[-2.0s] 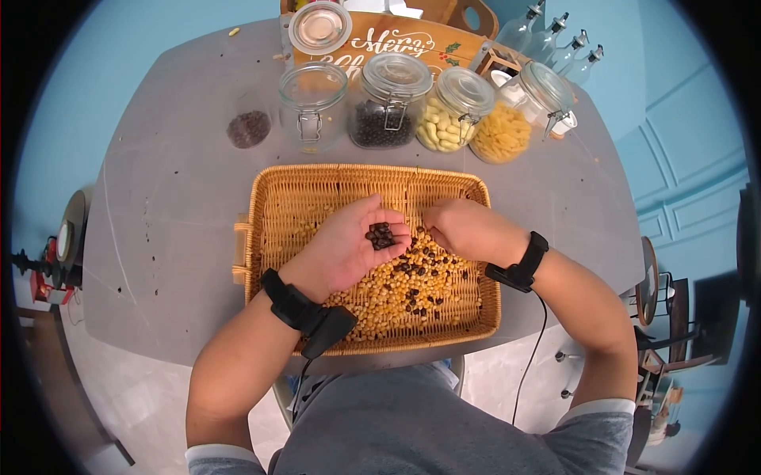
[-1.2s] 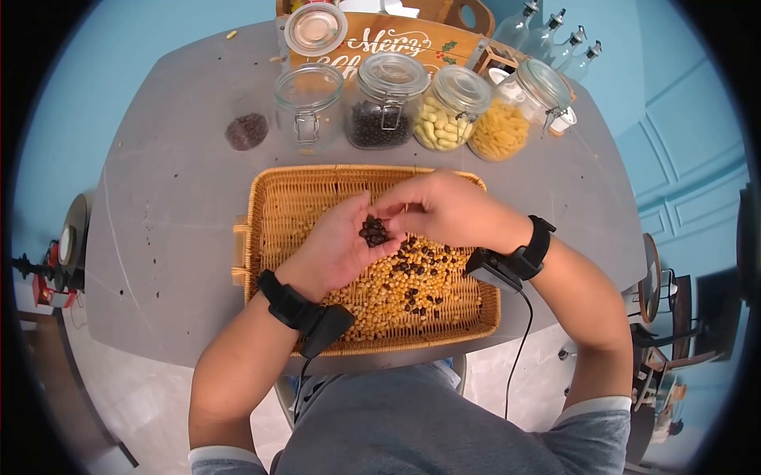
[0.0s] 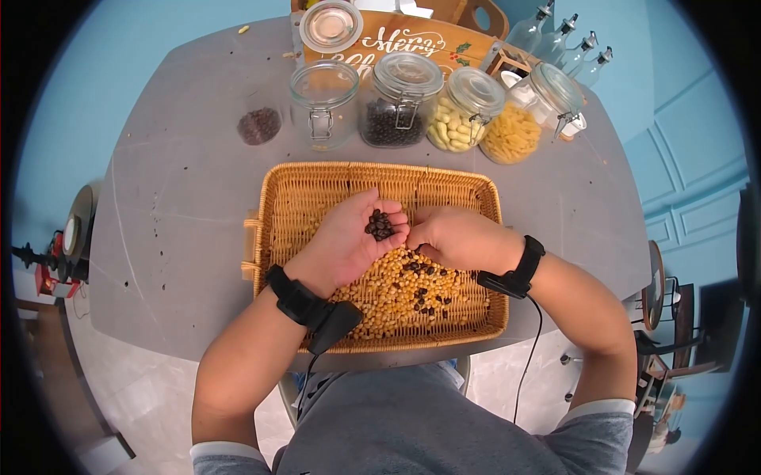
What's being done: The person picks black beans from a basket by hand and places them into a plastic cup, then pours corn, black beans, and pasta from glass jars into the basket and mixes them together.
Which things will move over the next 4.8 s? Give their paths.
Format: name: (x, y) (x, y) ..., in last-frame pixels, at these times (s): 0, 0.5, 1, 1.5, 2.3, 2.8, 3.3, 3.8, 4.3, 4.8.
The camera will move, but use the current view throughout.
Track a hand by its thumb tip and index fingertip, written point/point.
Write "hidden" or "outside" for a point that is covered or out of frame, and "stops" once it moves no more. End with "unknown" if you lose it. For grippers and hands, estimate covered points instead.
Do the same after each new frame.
left hand: (370, 189)/(394, 207) (379, 191)/(405, 213) (373, 189)/(398, 210) (377, 190)/(402, 211) (379, 192)/(403, 213) (372, 189)/(396, 209) (373, 190)/(397, 209) (373, 190)/(397, 209) (375, 190)/(400, 211) (383, 198)/(407, 218)
right hand: (427, 250)/(416, 245) (417, 230)/(413, 221) (427, 247)/(419, 239) (416, 230)/(413, 220) (423, 229)/(413, 219) (423, 254)/(424, 251) (430, 247)/(431, 241) (443, 242)/(441, 236) (453, 253)/(446, 245) (437, 256)/(425, 247)

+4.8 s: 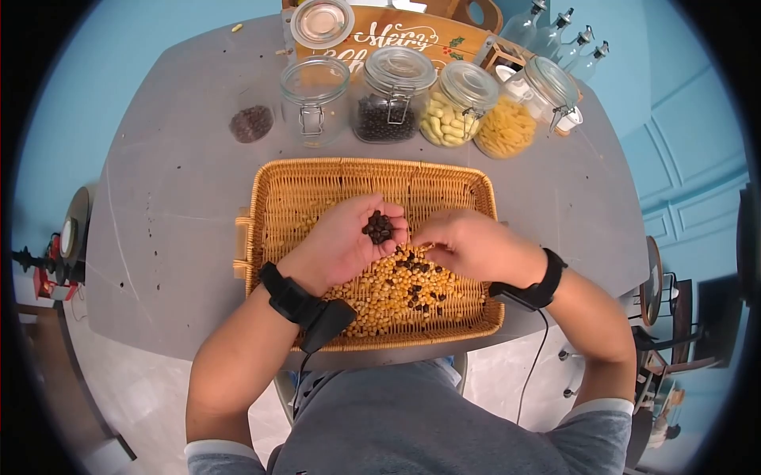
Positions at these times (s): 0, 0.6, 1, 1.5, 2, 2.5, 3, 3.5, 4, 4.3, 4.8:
handful of black beans: (378, 227) (378, 229) (378, 231) (377, 229) (379, 231) (383, 235) (383, 234) (383, 235) (386, 238) stops
left hand: (375, 194)/(399, 214) (375, 193)/(398, 213) (378, 196)/(399, 217) (374, 194)/(398, 215) (377, 195)/(400, 217) (384, 201)/(406, 224) (382, 200)/(405, 223) (383, 201)/(407, 224) (388, 204)/(410, 229) stops
right hand: (430, 252)/(418, 243) (428, 240)/(428, 234) (423, 245)/(418, 230) (423, 253)/(417, 248) (426, 266)/(416, 256) (427, 245)/(417, 233) (436, 257)/(425, 247) (443, 243)/(432, 242) (434, 249)/(428, 241) (442, 259)/(439, 257) (421, 246)/(416, 238)

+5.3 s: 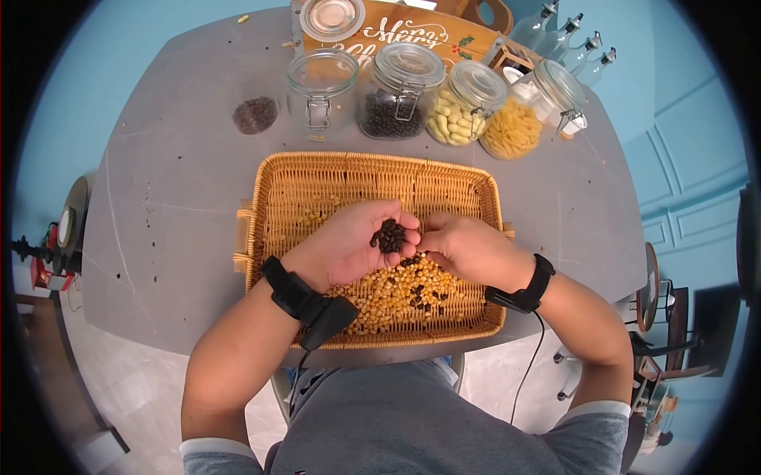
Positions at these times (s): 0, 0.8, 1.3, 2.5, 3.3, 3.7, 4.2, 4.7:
handful of black beans: (389, 236) (385, 230) (378, 223) (386, 233) (380, 224) (381, 223) (388, 233) (384, 225)
left hand: (392, 201)/(414, 226) (387, 195)/(408, 218) (381, 189)/(401, 210) (391, 198)/(410, 218) (381, 190)/(401, 210) (381, 190)/(401, 210) (392, 201)/(410, 223) (388, 195)/(405, 212)
right hand: (433, 256)/(425, 248) (426, 264)/(424, 258) (418, 234)/(412, 224) (416, 231)/(413, 227) (425, 270)/(416, 262) (426, 275)/(422, 267) (421, 238)/(413, 233) (422, 232)/(410, 218)

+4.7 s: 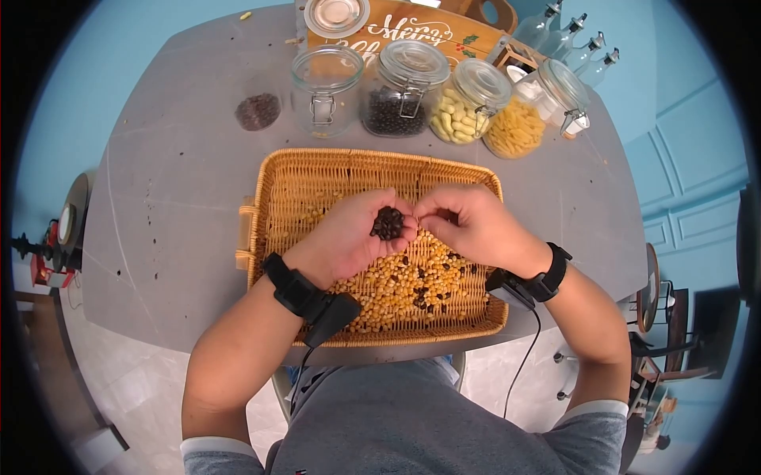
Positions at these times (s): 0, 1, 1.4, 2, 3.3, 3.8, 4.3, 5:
handful of black beans: (388, 223) (380, 216) (381, 216) (380, 216) (377, 182) (402, 224) (304, 18) hidden
left hand: (391, 193)/(408, 210) (380, 183)/(400, 201) (382, 185)/(400, 202) (380, 183)/(400, 202) (355, 147)/(390, 158) (358, 150)/(427, 145) (289, 162)/(315, 167) (298, 173)/(325, 180)
right hand: (426, 230)/(414, 215) (418, 258)/(412, 250) (417, 259)/(416, 253) (423, 262)/(417, 255) (423, 160)/(398, 165) (411, 182)/(397, 180) outside (196, 48)/(224, 64)

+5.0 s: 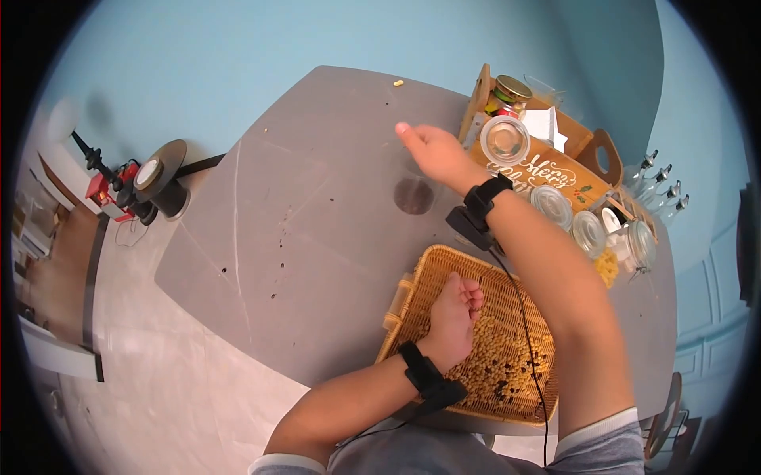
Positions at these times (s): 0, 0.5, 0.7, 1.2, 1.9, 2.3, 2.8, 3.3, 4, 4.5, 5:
small bunch of black beans: hidden hidden hidden hidden (502, 326) (501, 326) (500, 330) (500, 335) (500, 343) (500, 342) (500, 353)
left hand: (452, 273)/(472, 286) (447, 269)/(467, 282) (449, 268)/(467, 280) (522, 282)/(527, 298) (521, 302)/(517, 326) (518, 300)/(514, 323) unknown
right hand: (402, 128)/(413, 150) (424, 193)/(430, 187) (461, 217)/(464, 207) (516, 372)/(515, 369) (524, 357)/(522, 349) (512, 368)/(510, 365) (515, 367)/(515, 366) (522, 356)/(524, 351) (526, 362)/(528, 357) (518, 384)/(517, 380) (534, 360)/(525, 358)

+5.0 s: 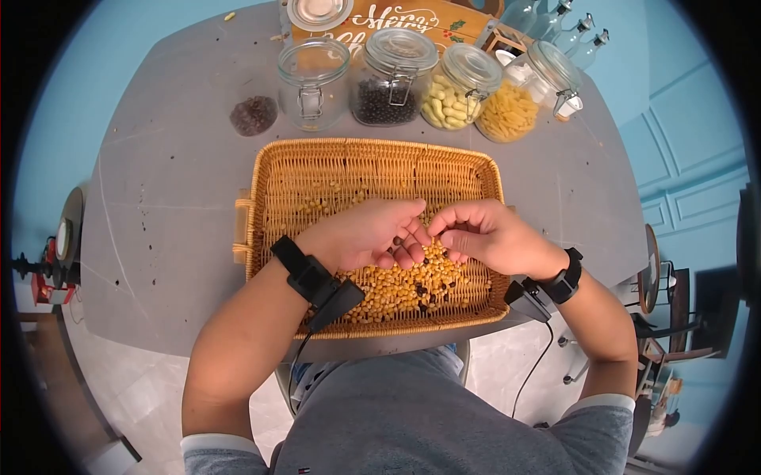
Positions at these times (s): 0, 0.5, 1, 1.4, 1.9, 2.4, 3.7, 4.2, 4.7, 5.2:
small bunch of black beans: (396, 243) (392, 228) (389, 226) (390, 229) (394, 239) (396, 248) (399, 252) (401, 258) stops
left hand: (417, 201)/(423, 242) (407, 186)/(416, 224) (406, 185)/(409, 220) (409, 190)/(410, 224) (416, 198)/(417, 236) (422, 204)/(424, 246) (425, 215)/(423, 252) (432, 221)/(429, 261) stops
right hand: (444, 240)/(429, 240) (451, 226)/(433, 219) (437, 268)/(433, 263) (433, 263)/(433, 257) (433, 298)/(434, 290) (430, 264)/(426, 254) (446, 311)/(445, 306) (444, 277)/(445, 264) (449, 299)/(449, 295) (441, 274)/(439, 263)

